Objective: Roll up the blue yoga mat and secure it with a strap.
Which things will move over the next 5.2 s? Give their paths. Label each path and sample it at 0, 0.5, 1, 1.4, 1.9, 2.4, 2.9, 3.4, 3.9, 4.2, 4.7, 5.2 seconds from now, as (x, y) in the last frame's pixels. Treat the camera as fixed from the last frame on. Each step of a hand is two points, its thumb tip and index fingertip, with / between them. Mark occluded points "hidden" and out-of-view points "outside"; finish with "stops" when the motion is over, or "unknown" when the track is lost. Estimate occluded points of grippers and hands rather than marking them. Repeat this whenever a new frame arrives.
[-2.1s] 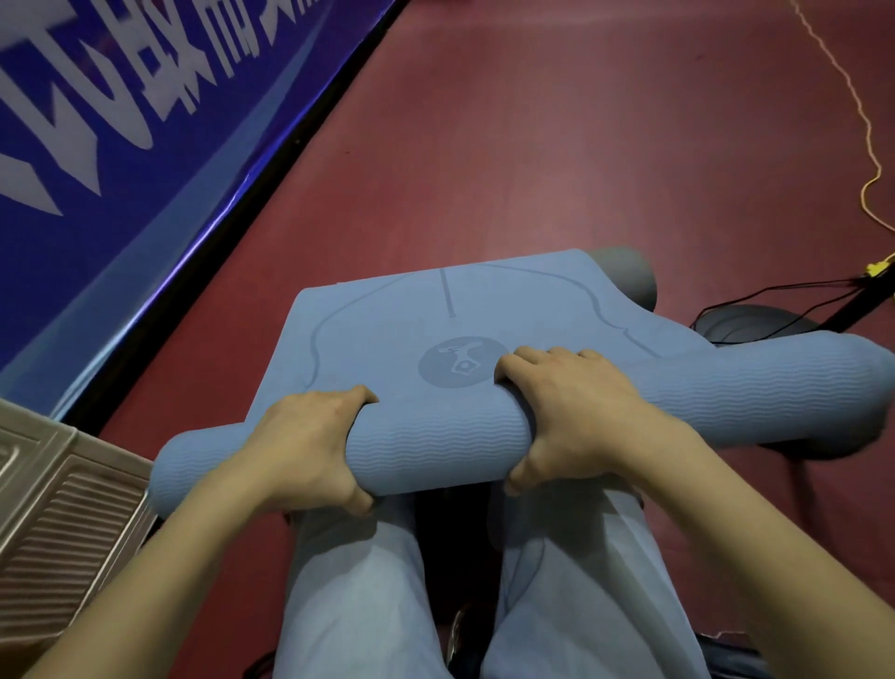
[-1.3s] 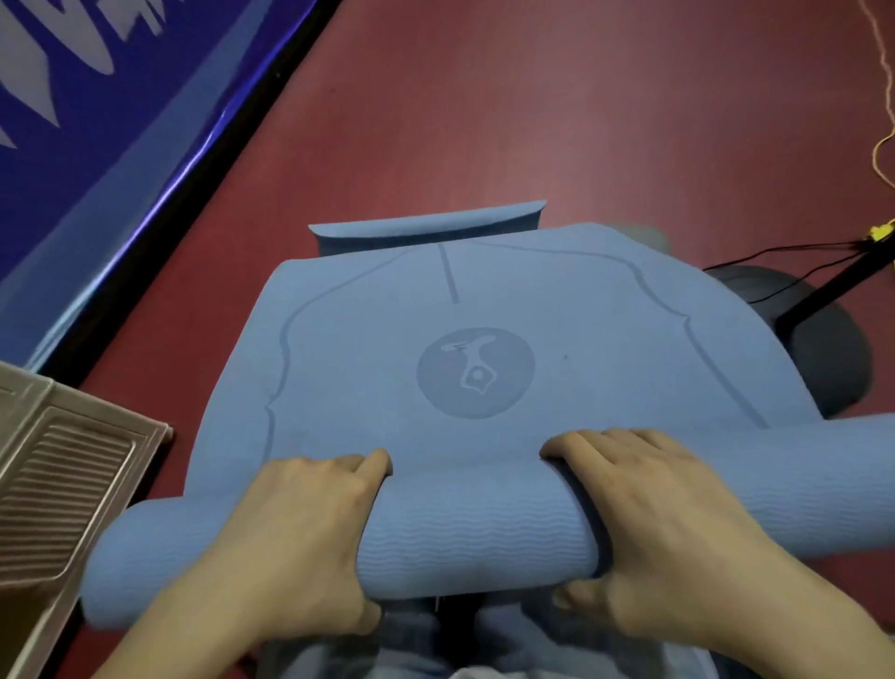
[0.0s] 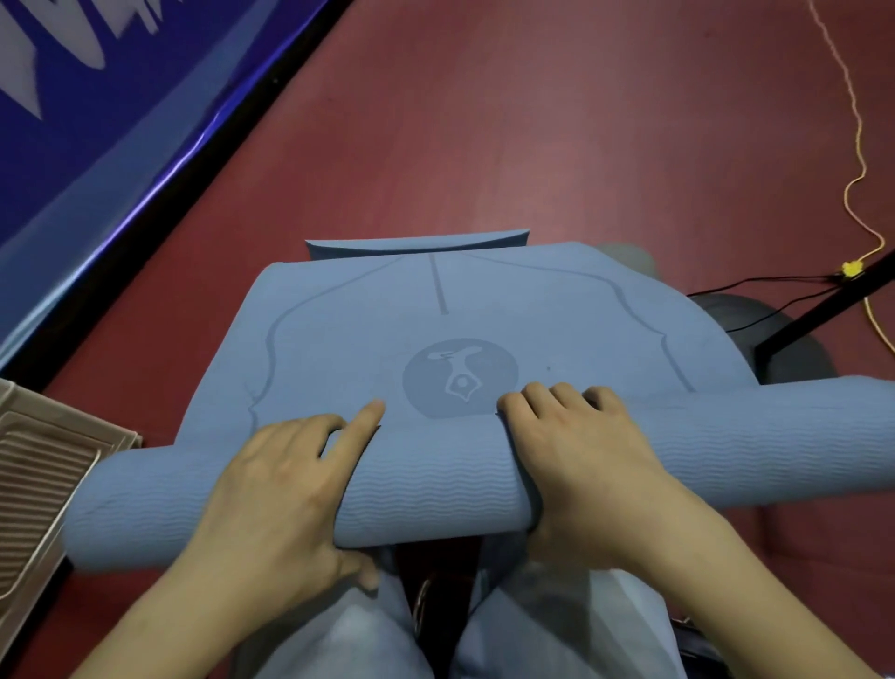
blue yoga mat: (468, 448) (459, 413) (472, 390) (471, 385) (467, 370) (472, 392) (478, 508) (477, 466) (479, 437) (478, 428) (472, 403) (463, 366)
left hand: (378, 609)/(358, 427) (352, 533)/(380, 422) (373, 499)/(385, 381) (394, 517)/(369, 340) (372, 462)/(375, 366) (378, 491)/(367, 396) (393, 611)/(379, 521) (399, 595)/(388, 483) (387, 524)/(434, 367) (386, 506)/(427, 395) (380, 417)/(374, 364) (392, 460)/(375, 366)
right hand: (526, 523)/(501, 419) (532, 512)/(508, 402) (517, 453)/(495, 381) (514, 433)/(500, 373) (507, 435)/(504, 385) (527, 464)/(519, 403) (572, 582)/(558, 515) (537, 542)/(519, 393) (541, 490)/(523, 397) (541, 461)/(509, 353) (523, 381)/(500, 361) (494, 315)/(508, 331)

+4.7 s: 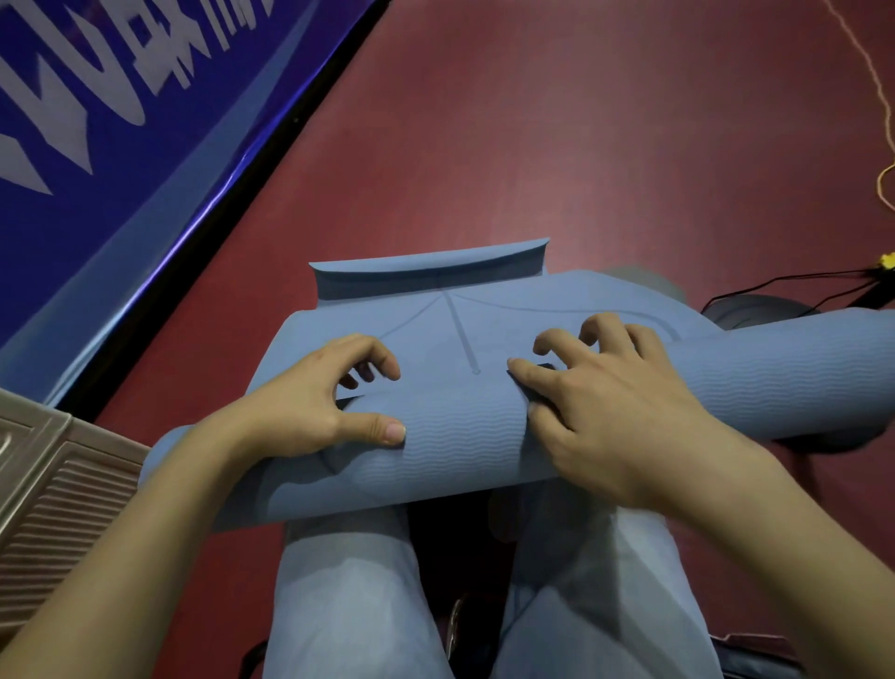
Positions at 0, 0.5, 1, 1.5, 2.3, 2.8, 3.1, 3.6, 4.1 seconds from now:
blue yoga mat: (489, 417) (480, 382) (476, 395) (483, 471) (465, 414) (456, 388) (464, 379) (467, 430) (492, 525)
left hand: (402, 434)/(395, 384) (415, 475)/(396, 385) (416, 484)/(377, 399) (440, 602)/(388, 497) (408, 460)/(420, 386) (404, 365)/(391, 370) (426, 497)/(384, 396) (431, 552)/(379, 446) (451, 656)/(395, 522)
right hand: (536, 395)/(515, 376) (507, 331)/(521, 346) (445, 319)/(507, 351) (476, 409)/(554, 434) (512, 388)/(539, 380) (484, 320)/(524, 350) (480, 311)/(525, 350) (481, 367)/(540, 386) (520, 442)/(585, 476)

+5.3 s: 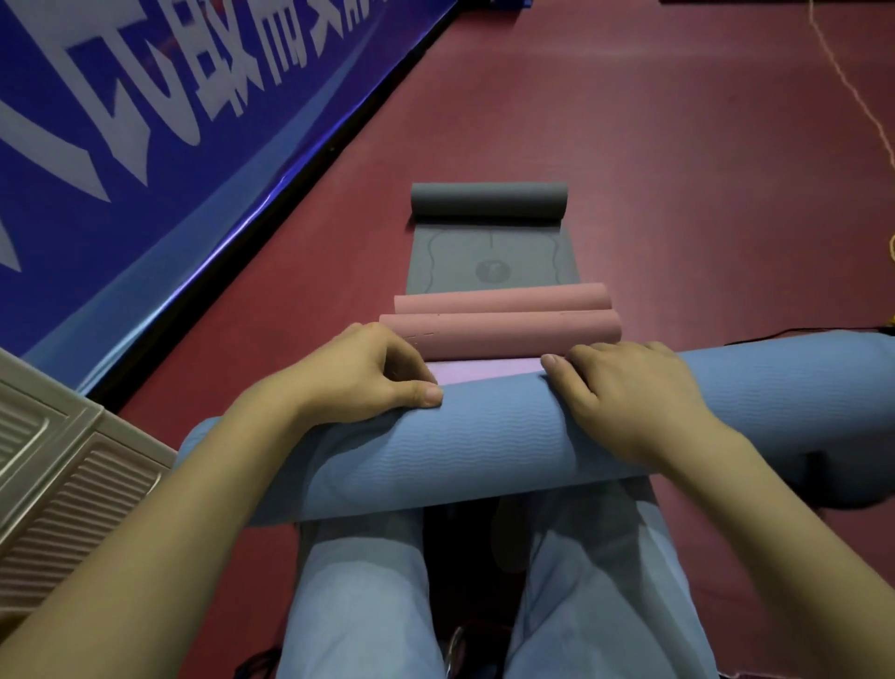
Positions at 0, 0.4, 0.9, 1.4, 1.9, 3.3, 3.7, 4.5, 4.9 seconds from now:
blue yoga mat: (510, 437) (509, 424) (518, 461) (527, 530) (531, 527) (501, 426) (507, 423) (525, 533) (519, 477)
left hand: (442, 396)/(439, 393) (455, 507)/(424, 411) (457, 544)/(416, 445) (476, 663)/(420, 543) (468, 628)/(466, 544) (469, 484)/(405, 410) (448, 523)/(417, 410) (469, 676)/(434, 541) (448, 531)/(464, 442)
right hand: (550, 356)/(583, 390) (537, 341)/(568, 375) (549, 368)/(585, 401) (568, 448)/(627, 492) (591, 441)/(633, 468) (546, 343)/(560, 374) (548, 338)/(563, 364) (572, 449)/(609, 493) (582, 398)/(578, 428)

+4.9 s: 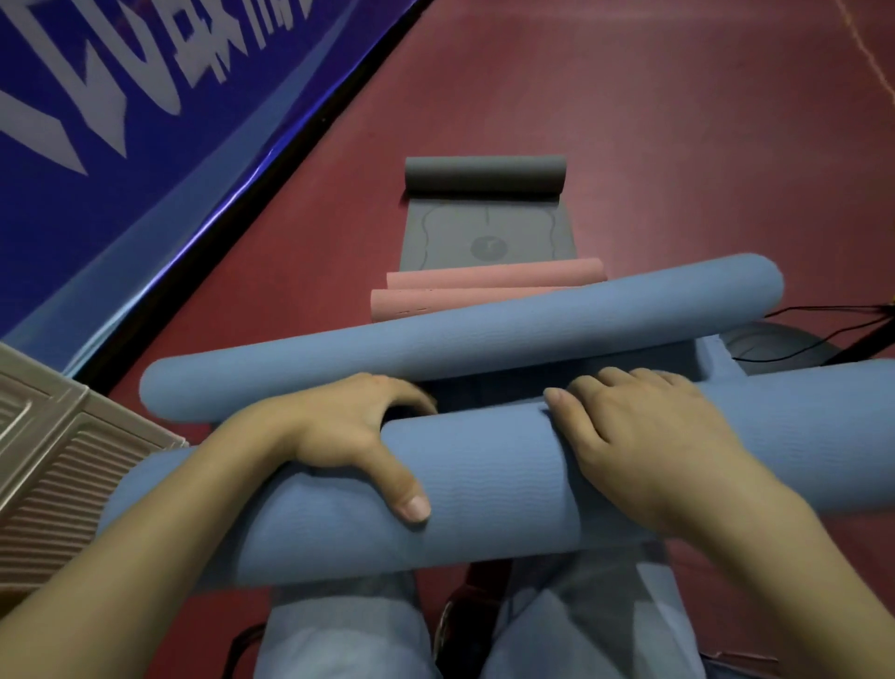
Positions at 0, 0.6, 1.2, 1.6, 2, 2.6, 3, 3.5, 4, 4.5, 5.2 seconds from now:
blue yoga mat: (496, 462) (491, 422) (496, 447) (500, 518) (492, 496) (484, 439) (475, 438) (479, 450) (486, 489) (546, 328) (467, 320)
left hand: (418, 519)/(443, 425) (416, 391)/(426, 371) (420, 566)/(417, 428) (397, 647)/(425, 505) (406, 580)/(454, 437) (397, 403)/(410, 373) (404, 537)/(415, 380) (405, 556)/(397, 421) (406, 580)/(427, 381) (413, 456)/(434, 279) (419, 452)/(409, 331)
right hand: (561, 381)/(560, 411) (522, 330)/(541, 371) (532, 353)/(562, 399) (522, 415)/(543, 437) (535, 378)/(552, 390) (526, 358)/(538, 363) (527, 344)/(547, 377) (515, 347)/(539, 384) (606, 429)/(652, 500) (693, 391)/(619, 341) (400, 458)/(428, 399)

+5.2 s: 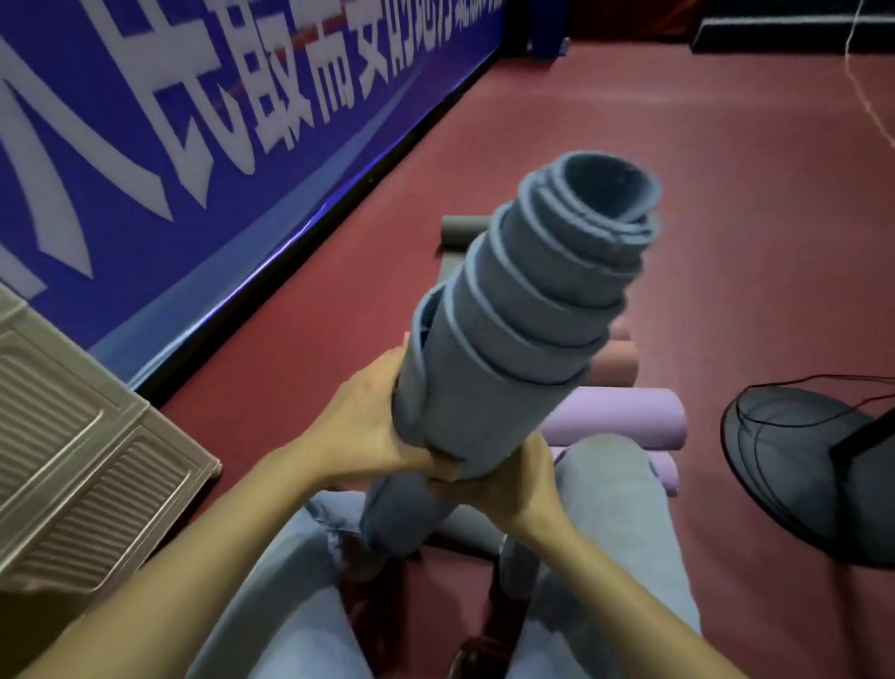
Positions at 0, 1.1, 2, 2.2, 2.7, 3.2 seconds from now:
blue yoga mat: (496, 357) (415, 498) (393, 540) (396, 535) (393, 540) (370, 530)
left hand: (451, 467)/(448, 363) (436, 541)/(388, 449) (397, 560)/(355, 441) (410, 565)/(362, 448) (388, 557)/(356, 474) (407, 537)/(339, 447)
right hand: (431, 476)/(457, 427) (338, 466)/(348, 373) (322, 509)/(330, 436) (303, 496)/(316, 412) (284, 482)/(314, 449) (297, 472)/(310, 408)

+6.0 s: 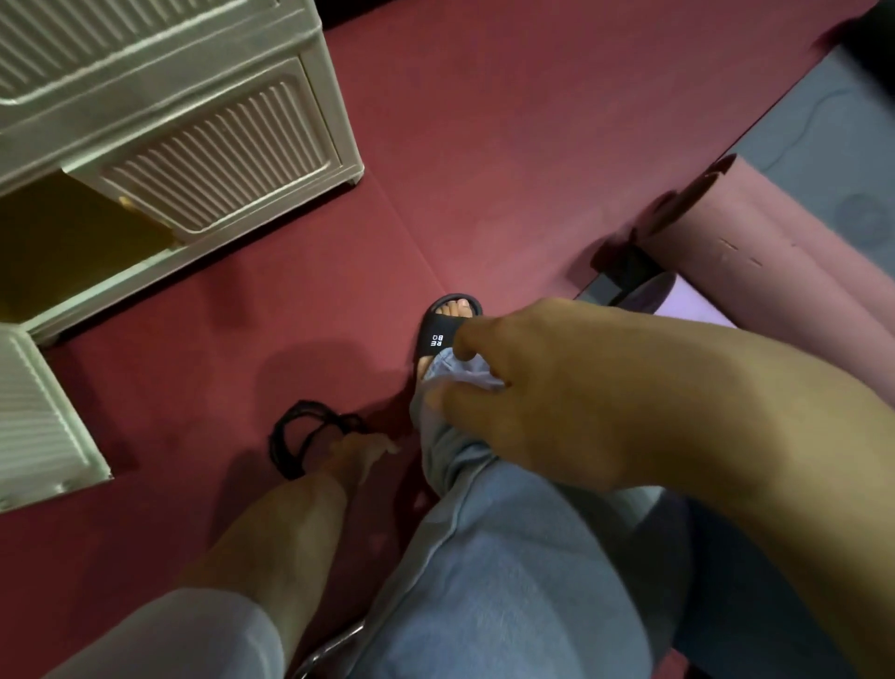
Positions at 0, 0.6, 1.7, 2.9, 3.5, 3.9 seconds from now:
black strap: (310, 434) (350, 437) hidden outside outside (612, 644)
left hand: (364, 441)/(347, 451) (315, 378)/(292, 368) unknown
right hand: (432, 385)/(468, 397) (439, 359)/(479, 336) unknown

